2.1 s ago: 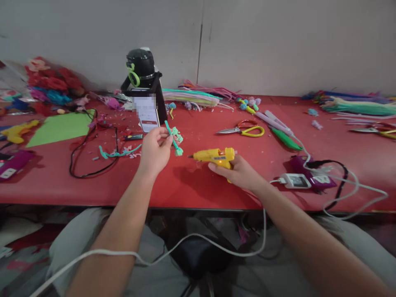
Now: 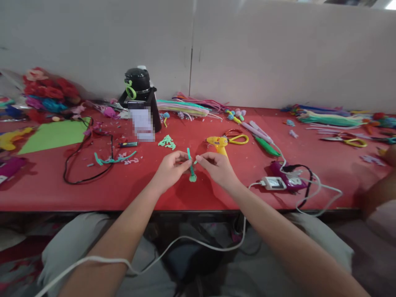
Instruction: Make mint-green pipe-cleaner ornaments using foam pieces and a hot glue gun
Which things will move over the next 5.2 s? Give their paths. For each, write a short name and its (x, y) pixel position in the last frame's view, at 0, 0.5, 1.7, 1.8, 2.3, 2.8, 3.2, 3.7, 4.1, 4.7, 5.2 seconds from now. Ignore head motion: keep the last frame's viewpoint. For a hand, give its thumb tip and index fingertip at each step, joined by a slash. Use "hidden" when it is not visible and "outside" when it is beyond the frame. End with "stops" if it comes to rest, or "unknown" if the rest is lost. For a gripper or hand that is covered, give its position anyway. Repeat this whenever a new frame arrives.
mint-green pipe-cleaner flower ornament: (191, 167) (192, 167) (192, 169) (192, 169) (193, 169) (188, 163) (188, 163) (187, 162) (184, 157) (191, 156) (191, 157)
small mint-green foam piece: (196, 163) (195, 161) (195, 164) (195, 164) (196, 165) (193, 169) (193, 171) (191, 172) hidden hidden hidden
left hand: (195, 161)/(191, 160) (197, 162)/(192, 160) (197, 164)/(192, 161) (198, 166)/(192, 162) (199, 165)/(192, 160) (192, 157)/(188, 152) (192, 157)/(189, 153) (192, 156)/(186, 153) (188, 151)/(183, 148) (194, 159)/(189, 153) (196, 160)/(190, 156)
right hand: (196, 156)/(197, 163) (201, 154)/(199, 162) (198, 163)/(199, 166) (198, 163)/(198, 167) (200, 164)/(201, 167) (199, 171)/(196, 173) (198, 173)/(194, 176) (195, 175)/(191, 178) (200, 163)/(197, 163) (195, 171)/(196, 166) (194, 169)/(195, 170)

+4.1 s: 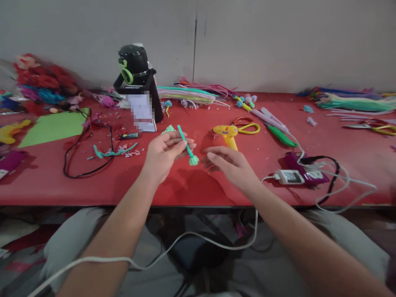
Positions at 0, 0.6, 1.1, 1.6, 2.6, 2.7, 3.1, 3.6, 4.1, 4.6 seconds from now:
yellow hot glue gun: (227, 134) (227, 134) (227, 134) (227, 134) (227, 134) (227, 133) (226, 147) (218, 156) stops
mint-green pipe-cleaner flower ornament: (188, 148) (196, 147) (195, 149) (198, 150) (191, 148) (191, 148) (183, 146) (180, 144) (180, 144) (174, 139)
left hand: (192, 141)/(186, 138) (199, 150)/(193, 143) (202, 151)/(194, 147) (204, 154)/(196, 149) (195, 150)/(190, 146) (194, 151)/(190, 147) (185, 148)/(182, 146) (183, 146)/(180, 142) (184, 146)/(179, 142) (177, 140)/(173, 137)
right hand: (206, 154)/(203, 155) (200, 164)/(201, 159) (199, 162)/(200, 163) (198, 164)/(201, 164) (223, 143)/(234, 143) (218, 143)/(228, 147) (216, 156)/(218, 164) (208, 166)/(212, 171) (208, 166)/(217, 173) (208, 167)/(215, 174)

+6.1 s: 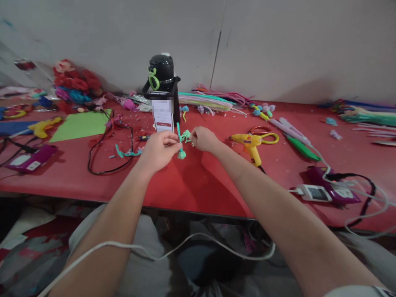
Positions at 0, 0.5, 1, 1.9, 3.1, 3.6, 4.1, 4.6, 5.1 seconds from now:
mint-green pipe-cleaner flower ornament: (180, 143) (203, 159) (215, 167) (221, 171) (215, 163) (214, 163) (216, 158) stops
small mint-green foam piece: (191, 137) (215, 155) (223, 163) (225, 166) (218, 171) (217, 175) hidden hidden hidden
left hand: (182, 145)/(179, 141) (206, 160)/(204, 160) (220, 165)/(217, 170) (225, 169)/(222, 176) (223, 162)/(217, 166) (220, 162)/(215, 166) (225, 157)/(217, 160) stops
right hand: (192, 137)/(191, 140) (216, 154)/(214, 157) (227, 164)/(227, 169) (225, 166)/(225, 171) (225, 174)/(222, 179) (222, 177)/(218, 183) (226, 171)/(226, 171) (223, 172)/(226, 172) (222, 173)/(225, 173)

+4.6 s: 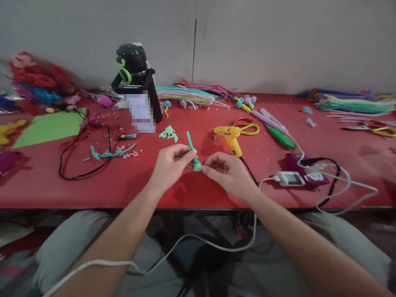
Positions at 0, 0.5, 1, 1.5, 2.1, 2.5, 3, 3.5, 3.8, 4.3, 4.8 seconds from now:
mint-green pipe-cleaner flower ornament: (193, 153) (193, 154) (195, 156) (195, 156) (197, 157) (196, 156) (196, 157) (193, 155) (200, 162) (183, 147) (172, 145)
left hand: (202, 151)/(195, 155) (201, 152)/(196, 155) (202, 154)/(197, 157) (204, 155)/(198, 159) (205, 157)/(198, 159) (205, 154)/(200, 157) (206, 155)/(199, 158) (198, 152)/(194, 156) (205, 160)/(201, 162) (188, 143)/(188, 150) (176, 137)/(176, 145)
right hand: (201, 168)/(205, 168) (200, 169)/(204, 169) (201, 168)/(206, 168) (200, 169)/(208, 168) (201, 169)/(208, 169) (203, 166)/(205, 168) (205, 165)/(206, 167) (209, 161)/(209, 171) (214, 157)/(216, 165) (221, 147)/(224, 157) (225, 145)/(230, 154)

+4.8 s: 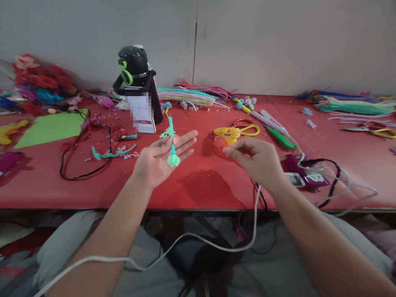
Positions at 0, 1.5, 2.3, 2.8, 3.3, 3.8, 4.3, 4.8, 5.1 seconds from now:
mint-green pipe-cleaner flower ornament: (173, 145) (159, 138) (189, 148) (197, 155) (200, 155) (199, 154) (204, 156) stops
left hand: (177, 137)/(177, 145) (155, 126)/(157, 130) (195, 144)/(194, 149) (203, 152)/(198, 161) (203, 151)/(201, 156) (205, 152)/(199, 154) (210, 156)/(205, 150) stops
right hand: (225, 146)/(230, 155) (227, 156)/(233, 166) (210, 156)/(202, 159) (198, 168)/(196, 171) (205, 159)/(203, 164) (200, 165)/(198, 168) (198, 170)/(199, 173) (196, 171)/(198, 173) (199, 169)/(199, 175)

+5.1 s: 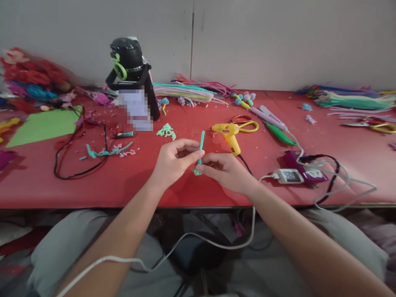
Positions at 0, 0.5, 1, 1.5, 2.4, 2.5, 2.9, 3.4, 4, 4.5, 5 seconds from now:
mint-green pipe-cleaner flower ornament: (200, 154) (199, 154) (201, 156) (200, 156) (200, 157) (199, 156) (198, 156) (196, 157) (183, 145) (185, 146) (192, 150)
left hand: (208, 155)/(201, 148) (207, 154)/(200, 147) (209, 158)/(201, 151) (208, 157)/(200, 150) (208, 156)/(200, 152) (208, 155)/(200, 151) (206, 153)/(198, 150) (202, 149)/(198, 144) (182, 143)/(182, 137) (182, 139)/(180, 135) (193, 142)/(185, 124)
right hand: (196, 167)/(196, 173) (198, 163)/(198, 167) (193, 168)/(199, 174) (195, 169)/(199, 174) (195, 166)/(199, 175) (197, 163)/(199, 173) (195, 170)/(198, 174) (201, 158)/(205, 168) (202, 161)/(204, 164) (205, 159)/(205, 155) (208, 152)/(203, 154)

